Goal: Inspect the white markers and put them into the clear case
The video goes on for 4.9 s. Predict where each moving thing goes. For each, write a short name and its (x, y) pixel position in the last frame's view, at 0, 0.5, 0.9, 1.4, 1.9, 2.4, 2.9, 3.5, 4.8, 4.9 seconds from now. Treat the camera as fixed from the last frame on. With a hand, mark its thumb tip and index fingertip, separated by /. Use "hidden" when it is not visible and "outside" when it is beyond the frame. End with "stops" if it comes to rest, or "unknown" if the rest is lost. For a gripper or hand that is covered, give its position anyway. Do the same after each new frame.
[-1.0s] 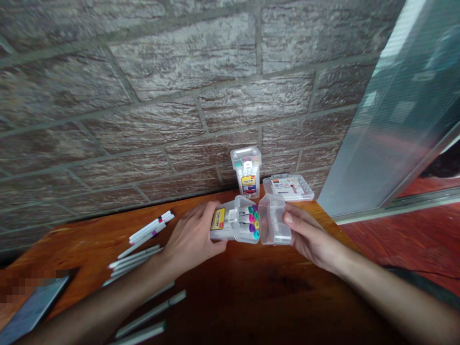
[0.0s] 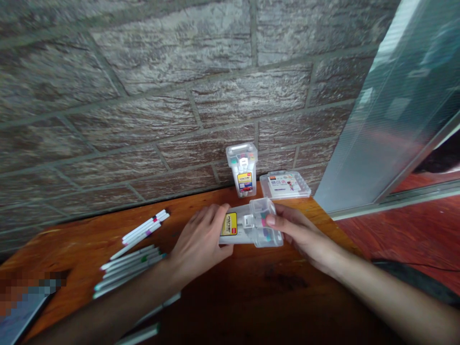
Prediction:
clear plastic marker case with hinged lid: (239, 224) (241, 227) (242, 233) (241, 232) (246, 243) (246, 275) (246, 282) (242, 278) (261, 283) (262, 283)
left hand: (226, 238)/(231, 211) (229, 242)/(232, 212) (233, 247)/(233, 216) (231, 244)/(231, 216) (258, 258)/(251, 233) (263, 252)/(262, 210) (259, 245)/(269, 233) (263, 225)/(265, 224) (260, 226)/(266, 228) (259, 226)/(265, 227)
right hand: (264, 217)/(250, 209) (267, 220)/(252, 211) (266, 220)/(252, 213) (265, 217)/(252, 209) (266, 217)/(260, 225) (266, 220)/(264, 234) (265, 225)/(262, 241) (262, 233)/(247, 223) (260, 229)/(253, 225) (261, 228)/(255, 225)

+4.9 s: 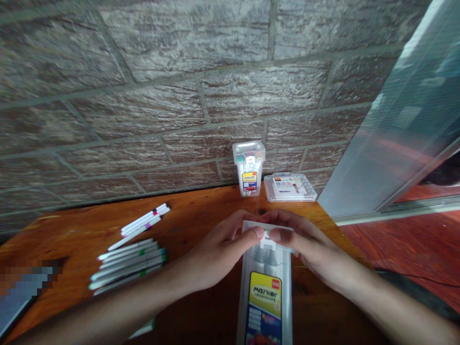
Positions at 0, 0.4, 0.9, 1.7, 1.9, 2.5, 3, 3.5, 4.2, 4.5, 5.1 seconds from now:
clear plastic marker case with hinged lid: (265, 289) (269, 291) (269, 293) (227, 303) (221, 297) (219, 306) (224, 313) (216, 319) (215, 322) (219, 319) (217, 317)
left hand: (265, 229)/(269, 230) (268, 232)/(265, 233) (268, 232)/(265, 232) (225, 234)/(225, 229) (209, 227)/(219, 230) (210, 249)/(223, 241) (213, 255)/(220, 249) (212, 249)/(220, 242) (215, 252)/(222, 244) (213, 243)/(224, 236) (216, 247)/(223, 240)
right hand: (267, 231)/(259, 226) (267, 232)/(260, 227) (269, 233)/(263, 226) (227, 234)/(229, 229) (215, 226)/(221, 225) (214, 238)/(226, 225) (231, 242)/(229, 229) (211, 245)/(219, 230) (209, 248)/(217, 235) (226, 243)/(223, 227) (221, 245)/(223, 223)

